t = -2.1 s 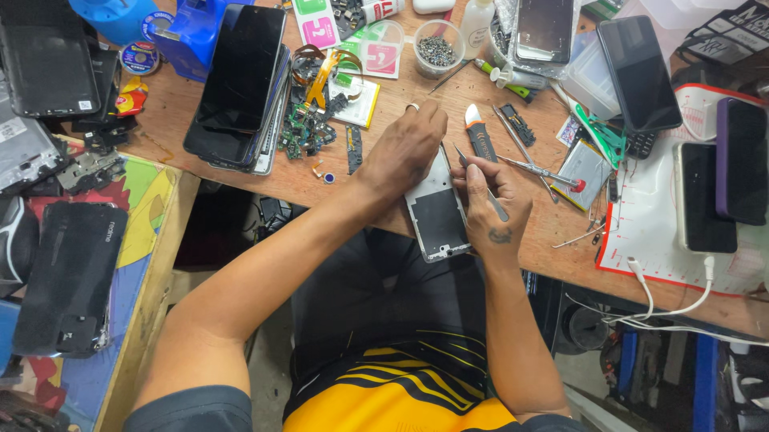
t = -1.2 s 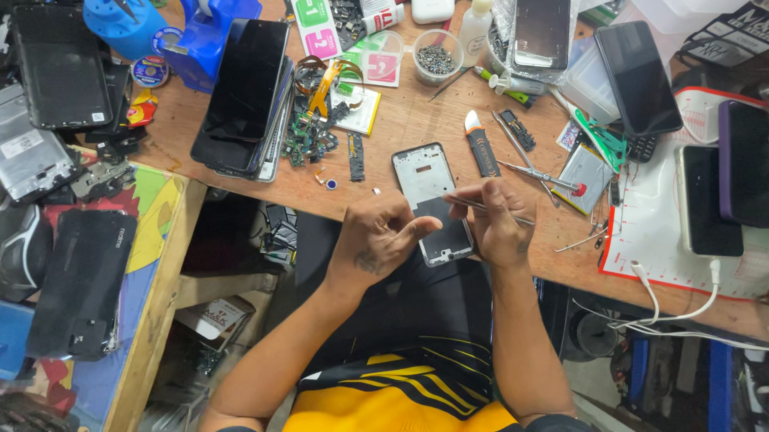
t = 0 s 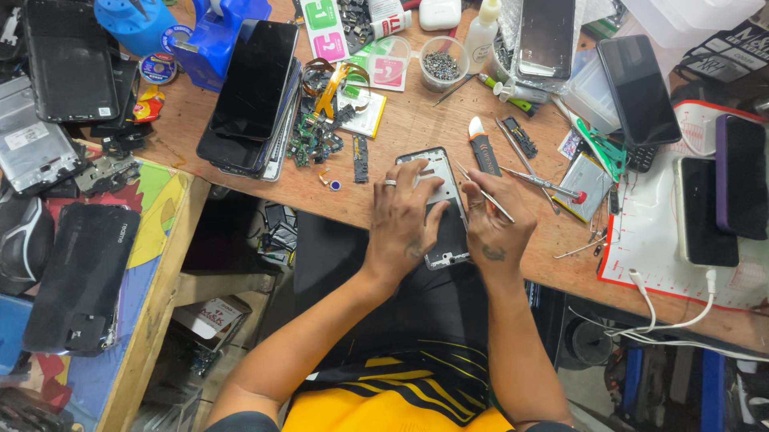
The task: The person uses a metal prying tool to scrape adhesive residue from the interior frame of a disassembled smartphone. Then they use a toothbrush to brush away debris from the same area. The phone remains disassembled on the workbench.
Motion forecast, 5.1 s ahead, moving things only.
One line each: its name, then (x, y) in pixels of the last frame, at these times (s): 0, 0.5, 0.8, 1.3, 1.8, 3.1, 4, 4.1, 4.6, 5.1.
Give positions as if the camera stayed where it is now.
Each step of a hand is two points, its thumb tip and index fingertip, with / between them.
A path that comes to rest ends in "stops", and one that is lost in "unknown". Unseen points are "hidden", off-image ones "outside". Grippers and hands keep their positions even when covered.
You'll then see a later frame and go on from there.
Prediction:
thin metal prying tool: (488, 197) (469, 216) (471, 216) (464, 202) (473, 233) (480, 243) (480, 236) (479, 231) (475, 210) (473, 208)
left hand: (445, 206)/(440, 180) (448, 204)/(440, 168) (449, 204)/(440, 166) (448, 206)/(439, 166) (447, 204)/(438, 164) (447, 204)/(440, 164) (448, 205)/(431, 160) stops
right hand: (466, 182)/(475, 169) (453, 205)/(458, 186) (461, 202)/(461, 186) (455, 190)/(455, 171) (476, 242)/(475, 227) (481, 242)/(478, 228) (478, 231)/(475, 214) (476, 226)/(474, 210) (471, 204)/(468, 192) (469, 202)/(467, 186)

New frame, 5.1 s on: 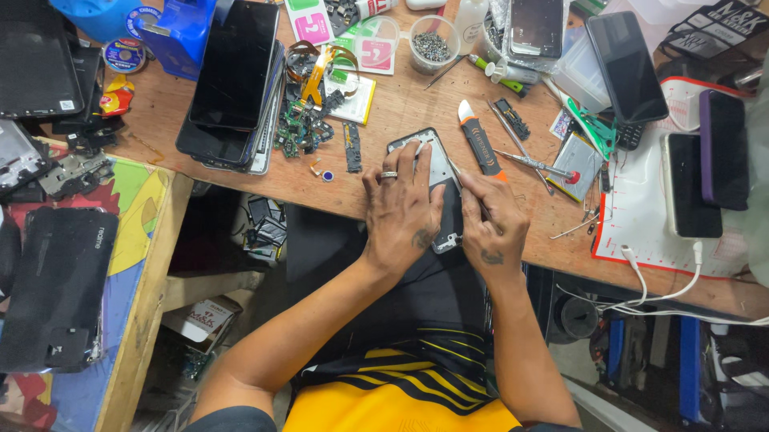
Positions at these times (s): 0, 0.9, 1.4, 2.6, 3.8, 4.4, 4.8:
thin metal prying tool: (472, 194) (482, 194) (478, 192) (462, 193) (461, 189) (461, 171) (469, 173)
left hand: (443, 192)/(423, 146) (455, 147)/(427, 129) (438, 138)/(430, 117) (441, 180)/(429, 140) stops
right hand: (467, 188)/(466, 172) (455, 198)/(467, 180) (456, 196)/(466, 176) (464, 202)/(461, 182) (461, 192)/(457, 173) (455, 165)/(450, 147) (464, 168)/(458, 149)

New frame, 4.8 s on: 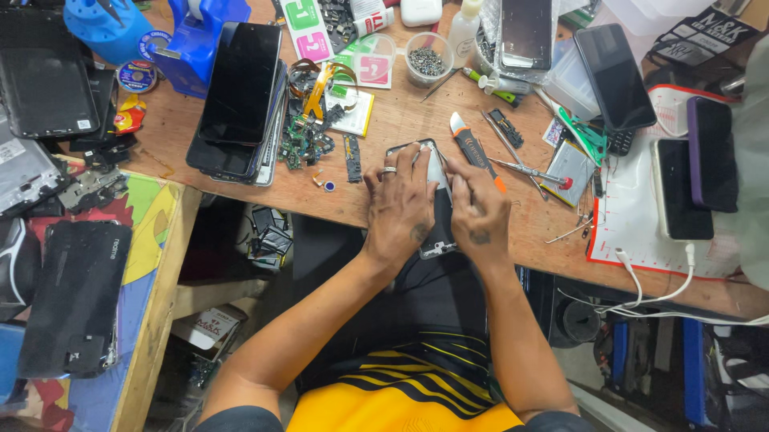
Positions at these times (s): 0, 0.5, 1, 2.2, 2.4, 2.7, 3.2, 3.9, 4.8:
disassembled smartphone frame: (425, 199) (431, 199) (431, 201) (422, 180) (433, 185) (442, 207) (448, 193) (422, 167) (408, 153)
thin metal prying tool: (461, 182) (477, 170) (480, 161) (547, 173) stops
white and green toothbrush: (568, 124) (568, 124) (568, 124) (568, 124) (568, 124) (568, 124) (573, 122) (581, 142) (450, 180)
left hand: (436, 189)/(426, 151) (440, 165)/(427, 136) (440, 134)/(428, 137) (389, 115)/(389, 121) (386, 131)/(392, 140) (407, 182)/(393, 188) (428, 187)/(436, 193) (410, 182)/(415, 163) (407, 162)/(393, 151)
right hand: (460, 177)/(453, 159) (465, 170)/(457, 152) (457, 172)/(457, 153) (502, 184)/(516, 156) (470, 198)/(496, 168) (490, 176)/(485, 171) (581, 122)/(578, 110) (579, 151)/(593, 146) (452, 187)/(453, 160)

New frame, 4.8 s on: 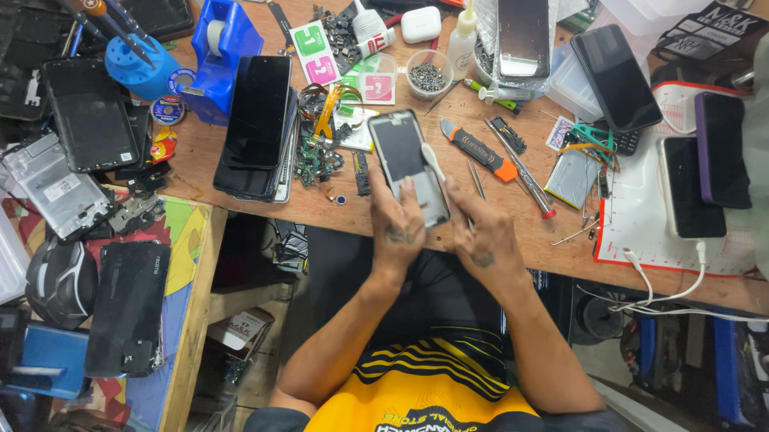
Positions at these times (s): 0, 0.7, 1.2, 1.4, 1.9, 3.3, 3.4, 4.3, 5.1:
disassembled smartphone frame: (408, 169) (373, 154) (357, 164) (344, 165) (335, 170) (373, 178) (384, 175) (418, 198) (410, 204)
white and green toothbrush: (451, 192) (466, 198) (519, 184) (492, 200) (503, 156) (502, 155) (505, 156) (442, 164) (480, 167)
orange and black handled blade: (479, 150) (479, 150) (480, 147) (508, 123) stops
silver screwdriver with red cap: (527, 179) (527, 179) (527, 179) (527, 179) (539, 172) hidden hidden (556, 169) (556, 169)
left hand: (407, 178)/(395, 168) (374, 165)/(360, 151) (358, 174)/(347, 164) (345, 178)/(333, 166) (334, 183)/(324, 168) (376, 191)/(368, 173) (384, 190)/(379, 174) (413, 203)/(412, 197) (403, 206)/(409, 198)
right hand: (450, 200)/(449, 175) (461, 210)/(462, 197) (511, 194)/(509, 186) (490, 206)/(489, 193) (496, 185)/(507, 155) (490, 172)/(498, 154) (495, 170)/(504, 153) (442, 165)/(451, 166) (479, 165)/(490, 171)

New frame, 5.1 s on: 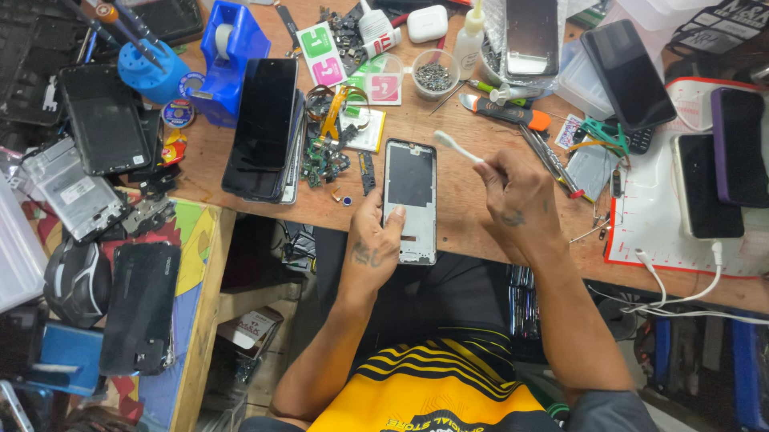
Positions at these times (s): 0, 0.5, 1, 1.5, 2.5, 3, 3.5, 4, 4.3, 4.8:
disassembled smartphone frame: (410, 202) (407, 201) (405, 182) (428, 180) (393, 146) (400, 145) (385, 144) (388, 152) (406, 166) (375, 130)
white and green toothbrush: (481, 164) (502, 161) (481, 187) (444, 173) (430, 220) (432, 227) (448, 221) (483, 210) (468, 196) (475, 212)
left hand: (402, 204)/(408, 196) (398, 203)/(406, 189) (390, 187)/(400, 175) (412, 176)/(420, 160) (371, 144)/(386, 139) (376, 143)/(388, 133) (371, 144)/(380, 130) (370, 147)/(378, 132) (389, 161)/(397, 149) (354, 143)/(361, 126)
right hand: (479, 163)/(490, 169) (494, 162)/(502, 165) (483, 190)/(491, 198) (448, 185)/(445, 175) (443, 235)/(434, 218) (441, 240)/(431, 224) (460, 239)/(445, 217) (479, 220)/(480, 209) (462, 203)/(466, 195) (473, 219)/(471, 206)

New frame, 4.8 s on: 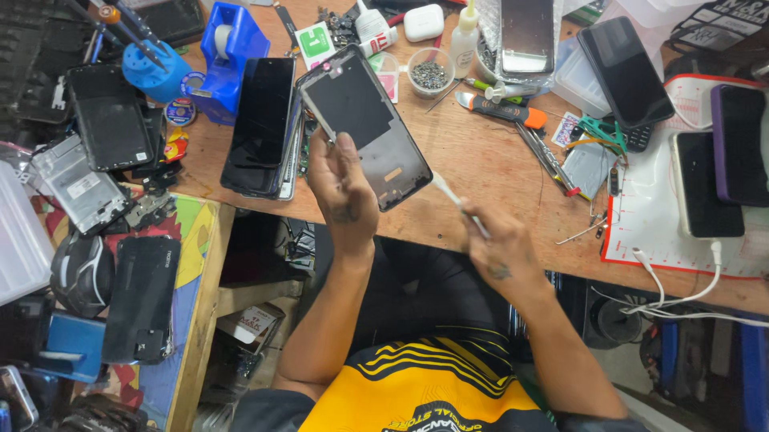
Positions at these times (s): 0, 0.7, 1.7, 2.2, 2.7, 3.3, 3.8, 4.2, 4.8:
disassembled smartphone frame: (364, 128) (394, 170) (434, 168) (437, 164) (431, 168) (439, 162) (455, 155) (456, 155) (438, 160)
white and green toothbrush: (465, 209) (506, 168) (517, 171) stops
left hand: (343, 141)/(351, 125) (380, 186)/(388, 137) (401, 170)/(406, 171) (412, 177)/(411, 167) (403, 170)/(404, 173) (413, 177)/(414, 165) (412, 185)/(418, 182) (417, 187)/(421, 187) (417, 183)/(408, 190)
right hand: (465, 217)/(463, 204) (508, 172)/(507, 158) (438, 195)/(439, 180) (443, 188)/(443, 176) (437, 196)/(437, 178) (447, 182)/(447, 172) (459, 177)/(462, 163) (454, 181)/(465, 169) (431, 192)/(448, 186)

